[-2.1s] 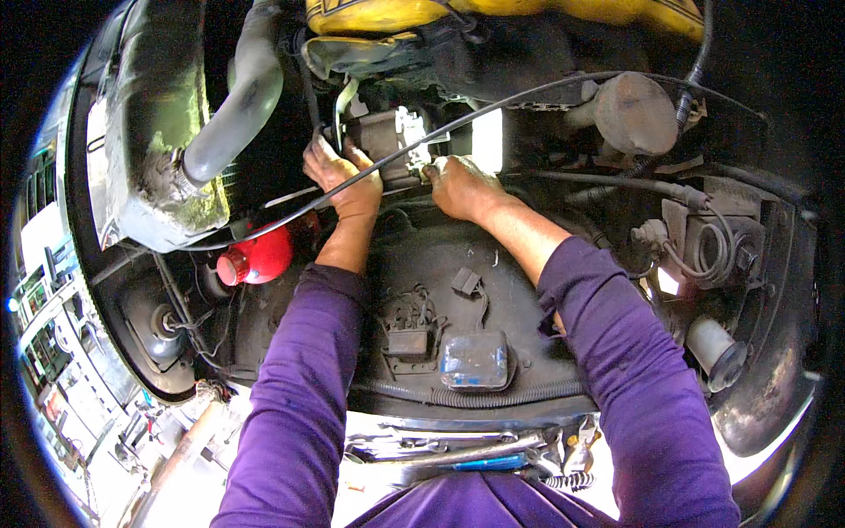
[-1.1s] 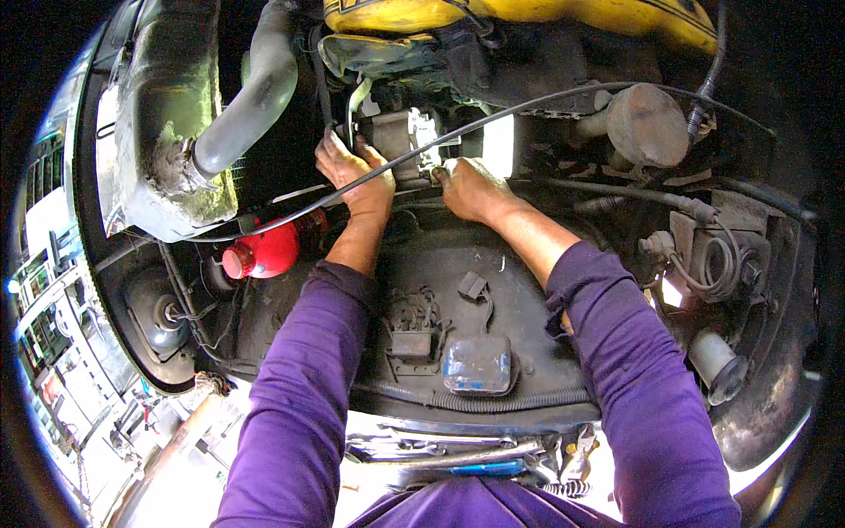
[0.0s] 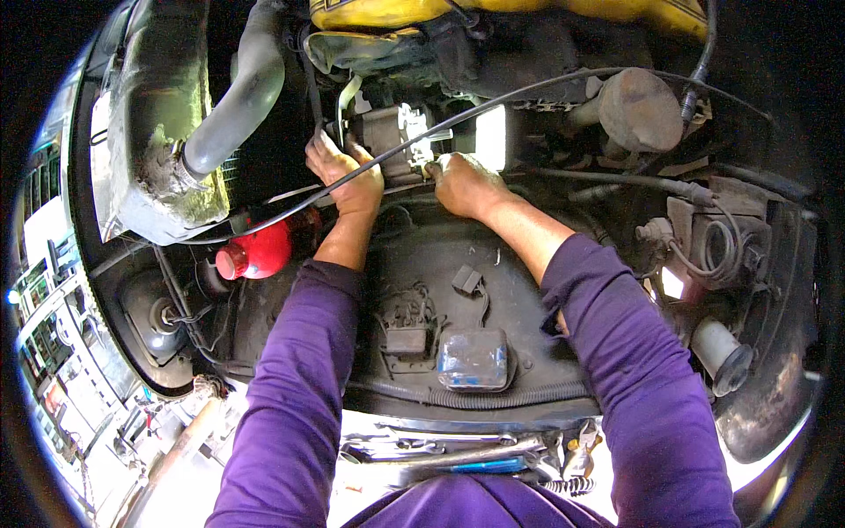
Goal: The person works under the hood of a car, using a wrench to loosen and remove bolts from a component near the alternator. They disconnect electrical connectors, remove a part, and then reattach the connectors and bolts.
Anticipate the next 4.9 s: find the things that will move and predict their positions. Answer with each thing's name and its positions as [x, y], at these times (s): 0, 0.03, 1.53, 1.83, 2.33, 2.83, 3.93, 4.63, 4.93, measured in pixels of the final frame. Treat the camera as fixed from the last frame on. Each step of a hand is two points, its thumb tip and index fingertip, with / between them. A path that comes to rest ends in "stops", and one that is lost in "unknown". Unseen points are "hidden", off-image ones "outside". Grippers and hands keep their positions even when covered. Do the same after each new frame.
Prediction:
white electrical connector with short wires: [432, 169] [432, 168] [464, 333] [459, 374] hidden hidden hidden hidden hidden
left hand: [352, 141]/[322, 124] [352, 141]/[322, 124] [330, 146]/[306, 129] [325, 150]/[300, 134] [322, 154]/[299, 138] stops
right hand: [425, 169]/[444, 179] [426, 169]/[444, 178] [508, 352]/[517, 349] [512, 388]/[518, 378] unknown

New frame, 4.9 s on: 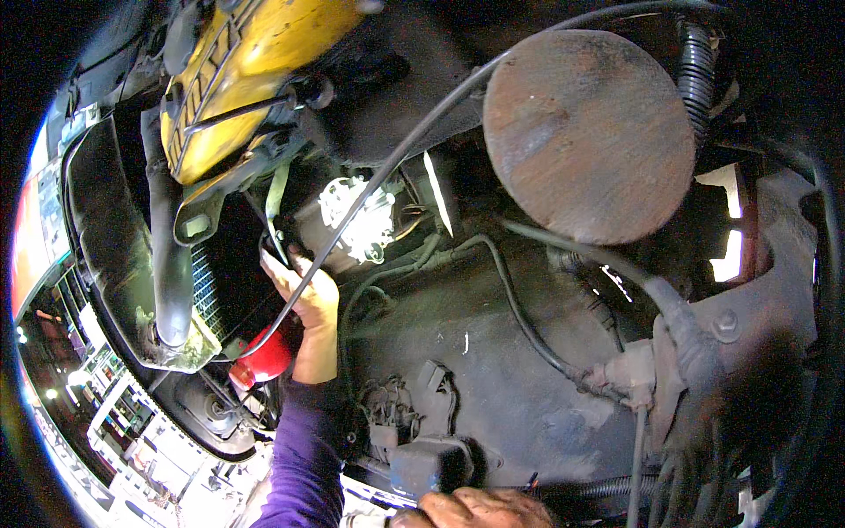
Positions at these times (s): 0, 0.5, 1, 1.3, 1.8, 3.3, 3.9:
white electrical connector with short wires: hidden [406, 463] [474, 402] [470, 389] [449, 440] [461, 526] [461, 526]
left hand: [296, 252]/[262, 247] [305, 239]/[271, 232] [328, 210]/[287, 208] [336, 202]/[291, 199] [334, 201]/[290, 199] [328, 182]/[282, 181] [330, 182]/[287, 180]

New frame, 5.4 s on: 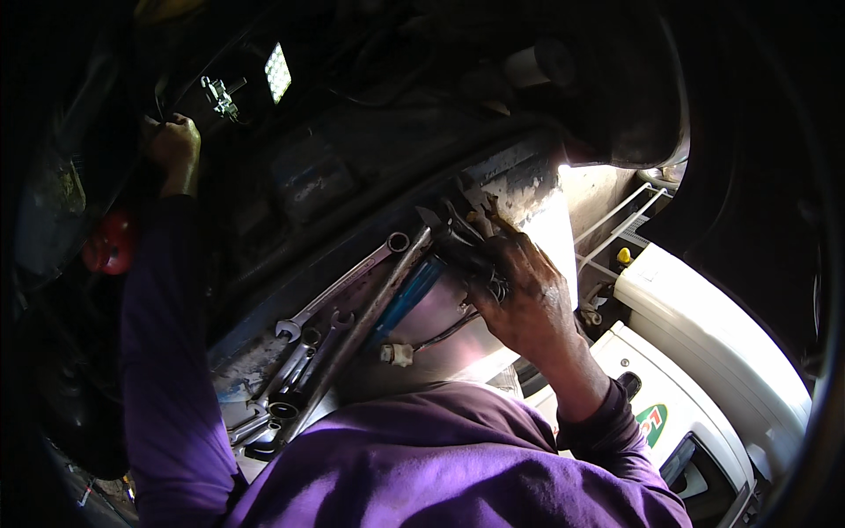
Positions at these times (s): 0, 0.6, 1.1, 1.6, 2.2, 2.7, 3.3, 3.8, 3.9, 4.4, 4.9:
metal snips with curved dark handles: [456, 242] [439, 350] [417, 330] [428, 330] stops
long-nose pliers: hidden hidden hidden hidden [380, 450] [386, 442] [369, 413] [156, 292] [210, 141] [252, 71] [267, 51]
left hand: [172, 112]/[144, 116] [171, 111]/[148, 123] [172, 113]/[149, 117] [192, 110]/[152, 117] [215, 501]/[192, 490] [367, 422]/[355, 414] [384, 437]/[361, 425] [219, 220]/[248, 190] [245, 105]/[272, 104] [319, 110]/[288, 120] [301, 141]/[284, 122]
right hand: [489, 277]/[497, 243] [463, 357]/[458, 333] [460, 340]/[459, 318] [549, 236]/[555, 215] [476, 324]/[473, 299] [404, 423]/[381, 395] [390, 396]/[377, 380] [306, 257]/[260, 203] [314, 148]/[267, 86] [312, 93]/[303, 71] [280, 91]/[273, 89]

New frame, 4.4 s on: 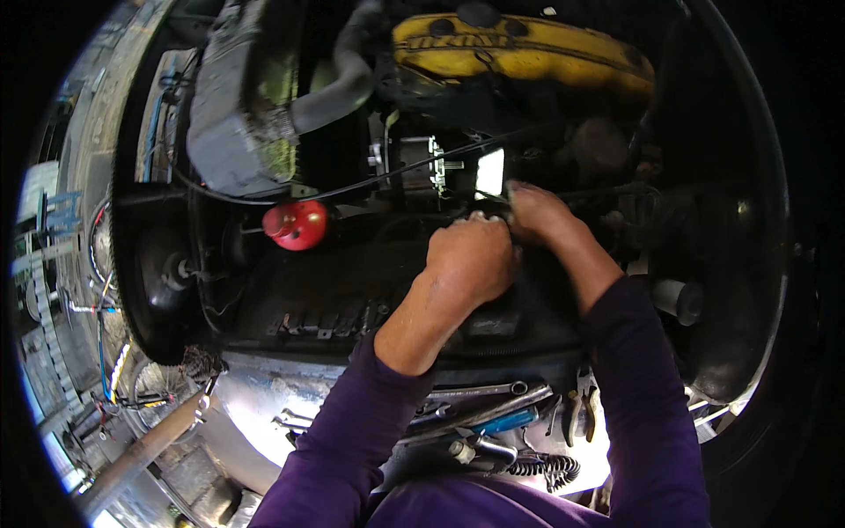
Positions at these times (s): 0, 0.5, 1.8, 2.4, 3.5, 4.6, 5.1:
long-nose pliers: [485, 185] [489, 150] hidden hidden hidden hidden hidden
left hand: [516, 249]/[488, 236] [490, 260]/[483, 233] [466, 265]/[463, 230] [465, 264]/[461, 227] [471, 266]/[469, 232] stops
right hand: [511, 214]/[511, 187] [486, 193]/[480, 184] [472, 186]/[466, 180] [470, 179]/[461, 175] [464, 168]/[456, 163] [459, 166]/[453, 158] [465, 167]/[459, 165]

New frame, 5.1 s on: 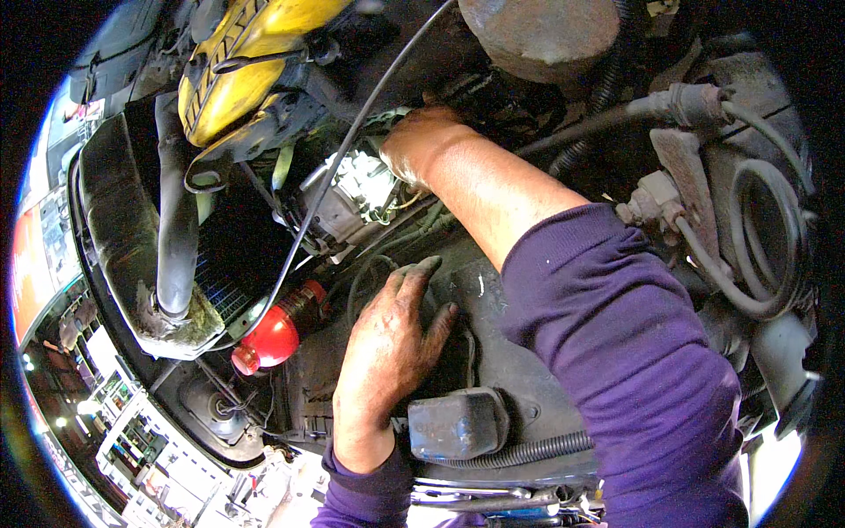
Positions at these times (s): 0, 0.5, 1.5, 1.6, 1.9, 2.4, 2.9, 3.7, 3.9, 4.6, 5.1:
white electrical connector with short wires: hidden hidden [493, 519] [493, 519] [493, 519] [493, 519] [493, 519] outside outside [402, 191] [394, 201]
long-nose pliers: hidden hidden [399, 131] [396, 138] [524, 525] [501, 515] [497, 519] [497, 519] [497, 519] hidden hidden
left hand: [450, 310]/[432, 260] [450, 314]/[432, 261] [421, 297]/[409, 254] [423, 291]/[410, 252] [449, 270]/[421, 228] [459, 259]/[434, 211] [447, 256]/[429, 211] [459, 255]/[440, 214] [449, 267]/[444, 226] [415, 292]/[383, 248] [424, 301]/[395, 254]
right hand: [402, 155]/[402, 150] [405, 160]/[396, 151] [440, 170]/[444, 156] [448, 181]/[458, 168] [532, 515]/[547, 502] outside/[536, 525] [605, 499]/[624, 487] outside outside [424, 205]/[420, 178] [399, 197]/[411, 181]

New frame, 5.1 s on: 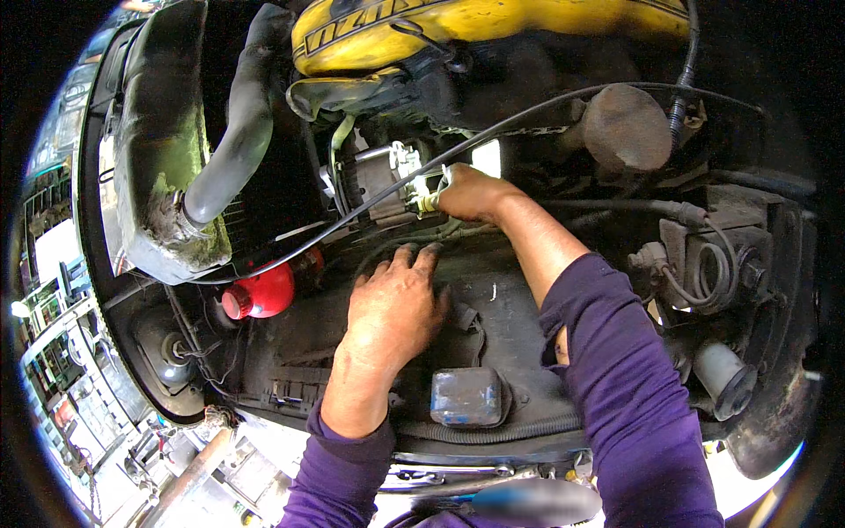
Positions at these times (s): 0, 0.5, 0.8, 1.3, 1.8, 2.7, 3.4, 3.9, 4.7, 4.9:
white electrical connector with short wires: [428, 202] [443, 201] [440, 201] [429, 203] [431, 203] [434, 203] [432, 205] [441, 201] stops
left hand: [440, 293]/[425, 246] [441, 297]/[439, 248] [445, 296]/[446, 248] [449, 302]/[439, 245] unknown
right hand: [437, 200]/[443, 191] [446, 196]/[440, 192] [446, 199]/[451, 198] [430, 200]/[448, 196] [424, 199]/[459, 185] [435, 212]/[438, 208] [434, 213]/[441, 212] [447, 208]/[445, 206] [443, 205]/[451, 199] [436, 200]/[454, 197]

